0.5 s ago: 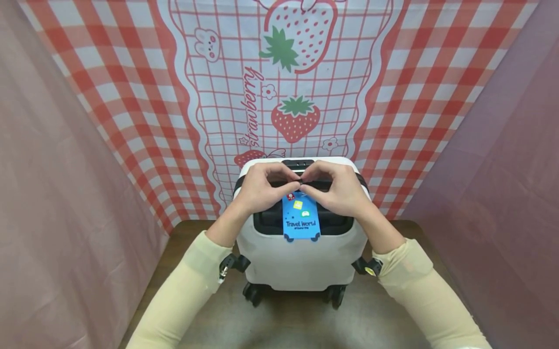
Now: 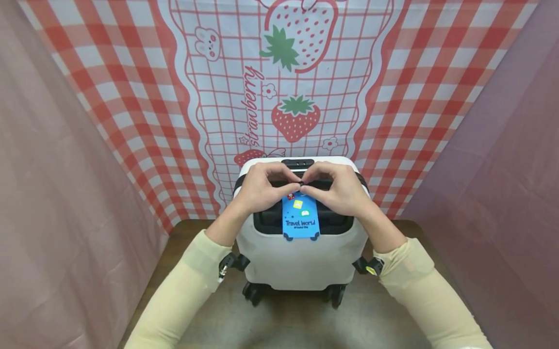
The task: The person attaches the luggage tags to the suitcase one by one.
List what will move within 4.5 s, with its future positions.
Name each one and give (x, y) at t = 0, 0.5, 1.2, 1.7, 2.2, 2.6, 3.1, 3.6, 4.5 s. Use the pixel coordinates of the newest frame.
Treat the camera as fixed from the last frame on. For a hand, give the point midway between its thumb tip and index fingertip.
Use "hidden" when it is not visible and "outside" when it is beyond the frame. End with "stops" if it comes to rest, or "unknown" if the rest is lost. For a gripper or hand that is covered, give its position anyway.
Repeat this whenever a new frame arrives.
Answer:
right hand: (306, 185) (307, 185) (307, 186) (307, 187) (307, 183) (308, 181) (308, 167) stops

